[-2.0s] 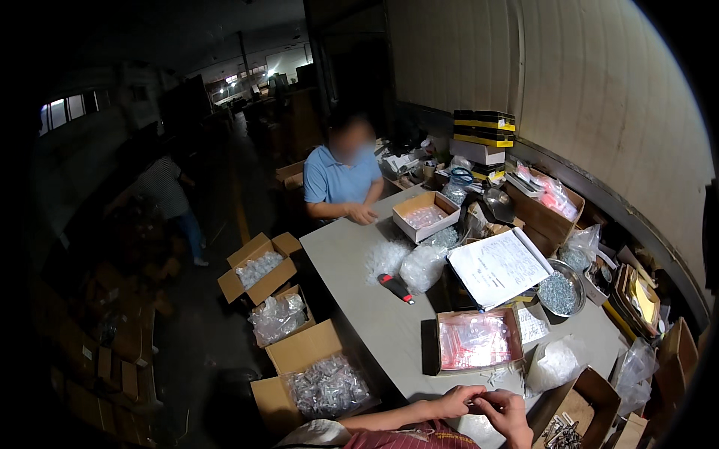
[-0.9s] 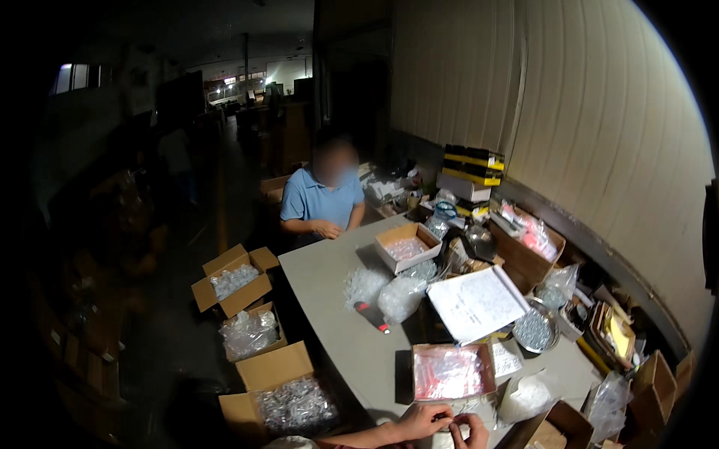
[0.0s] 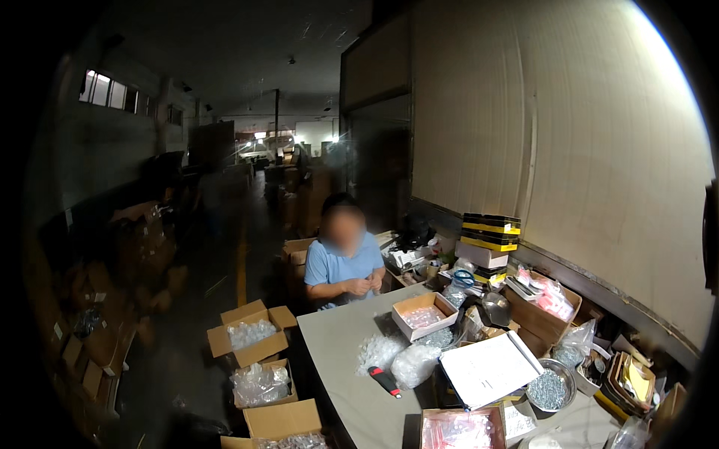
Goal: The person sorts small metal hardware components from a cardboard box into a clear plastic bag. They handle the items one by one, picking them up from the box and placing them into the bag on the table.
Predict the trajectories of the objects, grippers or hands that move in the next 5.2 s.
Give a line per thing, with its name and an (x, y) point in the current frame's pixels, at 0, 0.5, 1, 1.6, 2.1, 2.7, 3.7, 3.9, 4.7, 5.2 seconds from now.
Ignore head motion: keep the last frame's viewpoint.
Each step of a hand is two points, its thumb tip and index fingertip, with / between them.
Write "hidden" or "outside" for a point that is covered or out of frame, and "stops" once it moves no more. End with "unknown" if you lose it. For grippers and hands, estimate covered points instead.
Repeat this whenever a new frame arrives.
small clear zip bag: hidden hidden hidden (478, 434) outside outside outside outside outside outside
left hand: outside outside (380, 448)/outside outside outside/(431, 443) outside outside outside outside outside
right hand: outside outside outside (473, 440)/(477, 439) outside outside outside outside outside outside

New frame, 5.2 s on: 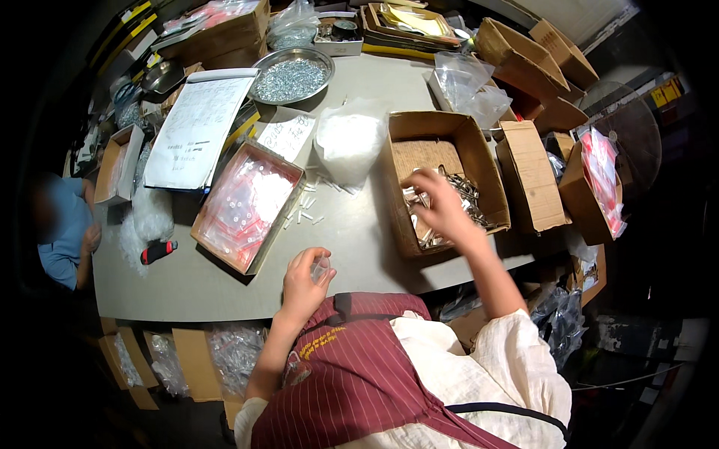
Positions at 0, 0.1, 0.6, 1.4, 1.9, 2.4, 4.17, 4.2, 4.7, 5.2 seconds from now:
small clear zip bag: (320, 269) (320, 270) (308, 267) (309, 273) (312, 272) (311, 271) (316, 249) (313, 248) (312, 264) (306, 275)
left hand: (332, 271)/(325, 255) (331, 271)/(324, 256) (323, 268)/(315, 256) (320, 271)/(315, 263) (324, 271)/(319, 261) (323, 271)/(317, 262) (314, 256)/(311, 237) (309, 255)/(305, 237) (301, 255)/(295, 253) (292, 266)/(289, 265)
right hand: (414, 208)/(406, 192) (436, 199)/(434, 189) (442, 180)/(444, 175) (428, 174)/(428, 171) (423, 193)/(432, 190) (425, 193)/(429, 189) (322, 249)/(318, 240) (320, 246)/(317, 238) (310, 253)/(311, 245) (315, 269)/(317, 263)

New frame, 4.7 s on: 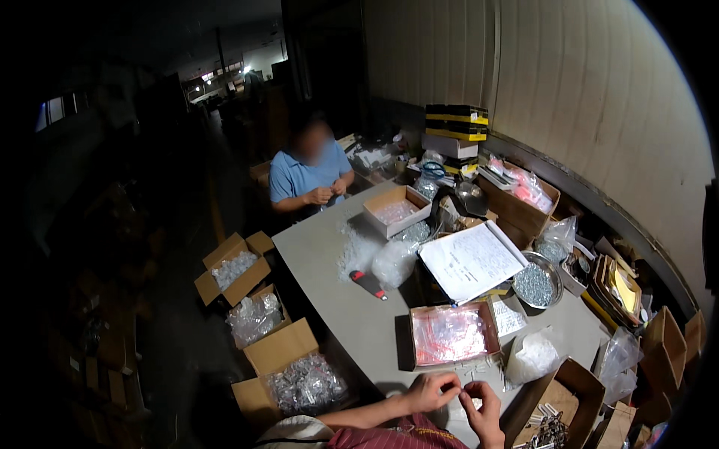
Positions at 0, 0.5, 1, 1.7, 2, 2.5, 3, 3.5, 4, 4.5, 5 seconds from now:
small clear zip bag: (456, 400) (445, 401) (419, 391) (309, 391) hidden hidden hidden hidden hidden hidden hidden
small clear zip bag: hidden hidden hidden hidden (461, 337) (439, 353) (425, 391) (443, 396) (437, 393) (433, 398) (431, 402)
left hand: (458, 389)/(455, 385) (446, 389)/(444, 387) (419, 371)/(424, 373) (315, 395)/(305, 384) (334, 362)/(331, 350) (436, 362)/(441, 349) (424, 373)/(429, 368) (444, 378)/(438, 379) (443, 387)/(434, 378) (426, 410)/(439, 391) (434, 405)/(434, 397)
right hand: (462, 393)/(466, 390) (454, 404)/(457, 402) (426, 390)/(427, 389) (450, 345)/(456, 339) (459, 339)/(461, 336) (441, 361)/(440, 353) (440, 388)/(438, 384) (443, 400)/(443, 391) (455, 396)/(460, 380) (436, 432)/(429, 412) (468, 388)/(475, 385)

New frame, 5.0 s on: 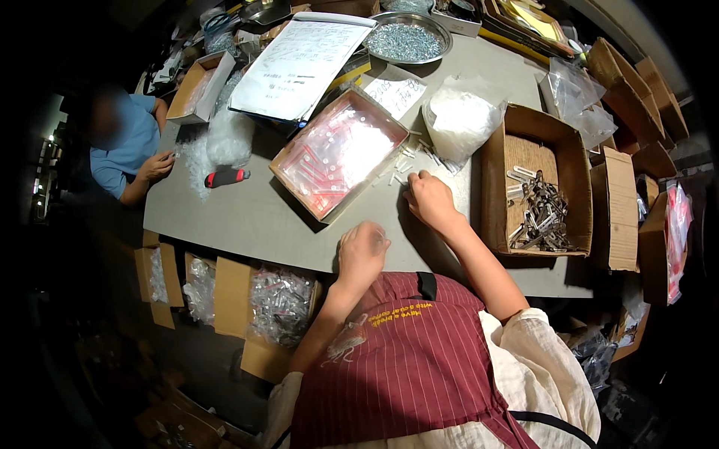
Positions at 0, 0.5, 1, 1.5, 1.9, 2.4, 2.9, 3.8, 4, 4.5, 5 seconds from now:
small clear zip bag: (380, 241) (389, 224) (397, 225) (383, 228) (385, 228) (385, 226) (432, 218) (425, 185) (420, 189) (344, 252) (268, 276)
slotted metal bracket: hidden hidden hidden hidden (521, 174) (519, 174) (466, 199) (418, 201) (416, 204) hidden hidden
left hand: (386, 242)/(378, 234) (397, 225)/(391, 216) (413, 232)/(411, 222) (401, 230)/(396, 224) (404, 231)/(399, 226) (402, 230)/(398, 224) (440, 215)/(438, 203) (412, 166)/(422, 165) (405, 156)/(407, 159) (337, 231)/(337, 231) (252, 270)/(253, 270)
right hand: (411, 195)/(416, 186) (412, 197)/(418, 192) (456, 214)/(447, 185) (513, 195)/(519, 191) (526, 198)/(528, 195) (527, 189)/(530, 186) (492, 190)/(495, 186) (450, 168)/(450, 171) (444, 168)/(443, 165) (348, 236)/(354, 231) (313, 227)/(313, 221)

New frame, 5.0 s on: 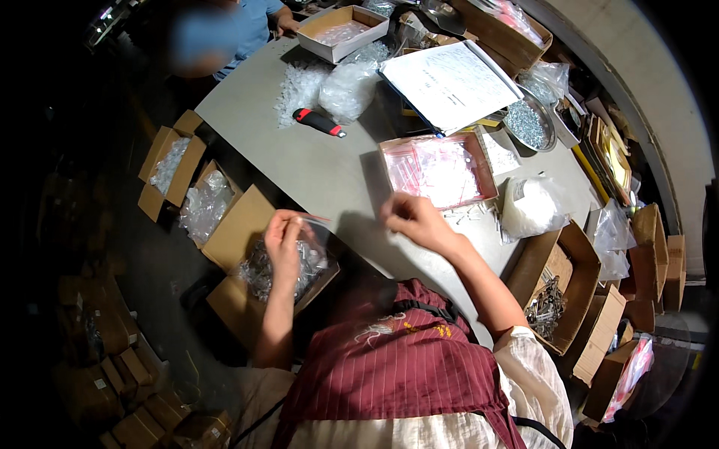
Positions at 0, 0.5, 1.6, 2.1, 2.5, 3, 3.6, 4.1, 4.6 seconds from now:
small clear zip bag: hidden (431, 186) (421, 250) (446, 260) (439, 257) (429, 254) (430, 256) (477, 262) (477, 258)
slotted metal bracket: hidden hidden hidden hidden hidden hidden (545, 266) (520, 266) hidden
left hand: (299, 221)/(300, 221) (357, 213)/(356, 201) (431, 246)/(426, 243) (437, 263)/(440, 255) (441, 270)/(457, 255) (435, 265)/(434, 253) (439, 264)/(437, 255) (484, 273)/(483, 262) (473, 278)/(477, 266)
right hand: (389, 219)/(390, 214) (432, 189)/(435, 192) (481, 222)/(488, 225) (463, 261)/(468, 253) (462, 295)/(455, 270) (549, 267)/(558, 262) (555, 272)/(555, 268) (525, 267)/(521, 261) (479, 264)/(488, 246)

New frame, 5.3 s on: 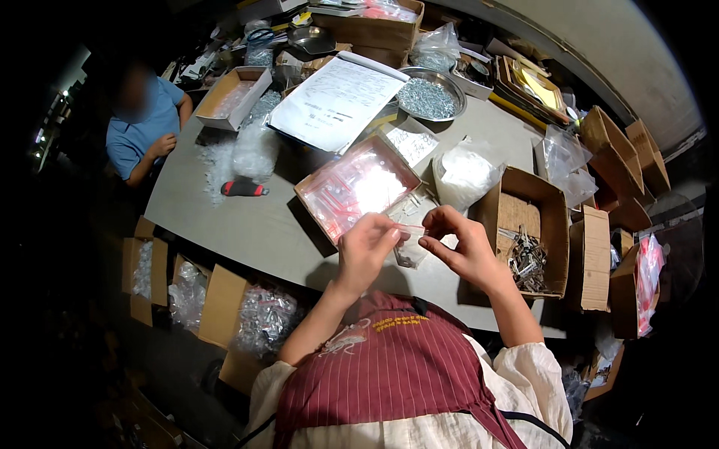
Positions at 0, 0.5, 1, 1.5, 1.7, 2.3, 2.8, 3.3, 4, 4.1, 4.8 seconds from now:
small clear zip bag: (410, 246) (353, 286) (271, 302) hidden hidden hidden hidden hidden hidden hidden hidden
small clear zip bag: hidden hidden hidden (342, 227) (348, 255) (381, 264) (416, 262) (407, 270) (394, 266) stops
left hand: (395, 232)/(397, 234) (345, 264)/(345, 264) (266, 298)/(263, 298) (324, 246)/(319, 227) (353, 255)/(352, 249) (384, 264)/(380, 258) (408, 270)/(414, 251) (415, 272)/(412, 260) (405, 271)/(399, 264) stops
right hand: (421, 242)/(429, 231) (361, 267)/(363, 261) (350, 195)/(347, 182) (371, 228)/(365, 223) (408, 225)/(397, 212) (417, 241)/(424, 238) (437, 268)/(431, 253) (446, 289)/(432, 271) (490, 252)/(488, 246) (493, 249)/(491, 244) (515, 236)/(512, 231)

